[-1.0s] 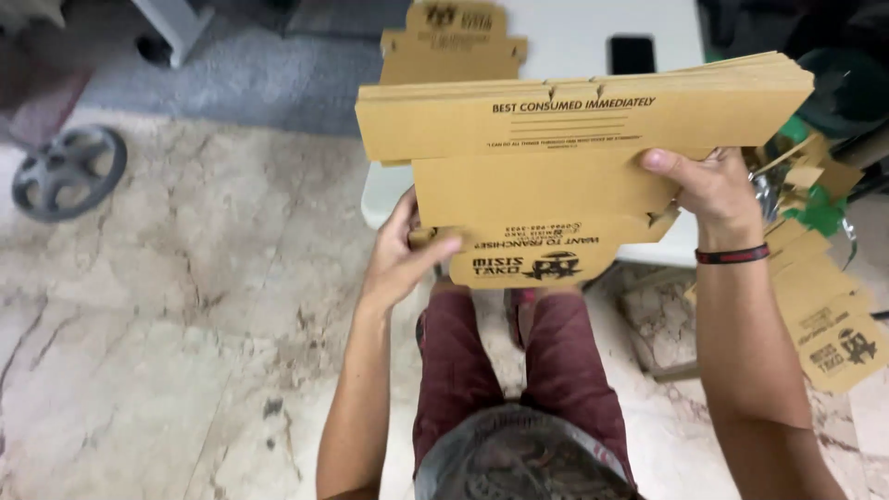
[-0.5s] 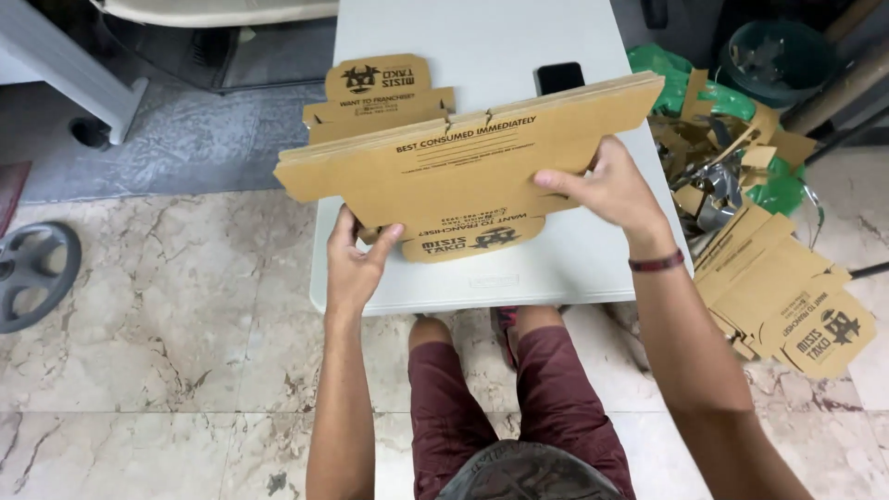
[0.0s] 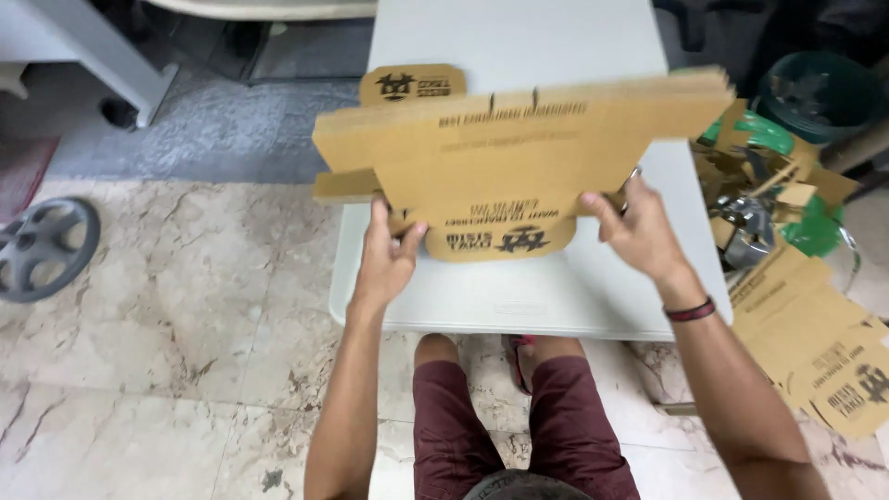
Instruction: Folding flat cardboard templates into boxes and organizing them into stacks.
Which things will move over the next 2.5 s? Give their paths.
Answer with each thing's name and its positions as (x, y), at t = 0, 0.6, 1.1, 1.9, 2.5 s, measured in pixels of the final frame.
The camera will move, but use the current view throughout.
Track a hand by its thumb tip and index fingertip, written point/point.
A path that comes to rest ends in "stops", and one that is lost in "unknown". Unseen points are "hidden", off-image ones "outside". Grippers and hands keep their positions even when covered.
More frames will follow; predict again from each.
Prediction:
stack of flat printed cardboard box templates: (503, 169) (410, 75) (445, 173) (448, 185) (407, 76)
left hand: (419, 222)/(396, 187) (343, 135)/(343, 118) (375, 236)/(344, 195) (373, 237)/(334, 203) (346, 99)/(344, 96)
right hand: (584, 195)/(597, 188) (479, 110)/(490, 111) (527, 194)/(538, 180) (550, 178)/(553, 148) (471, 70)/(478, 71)

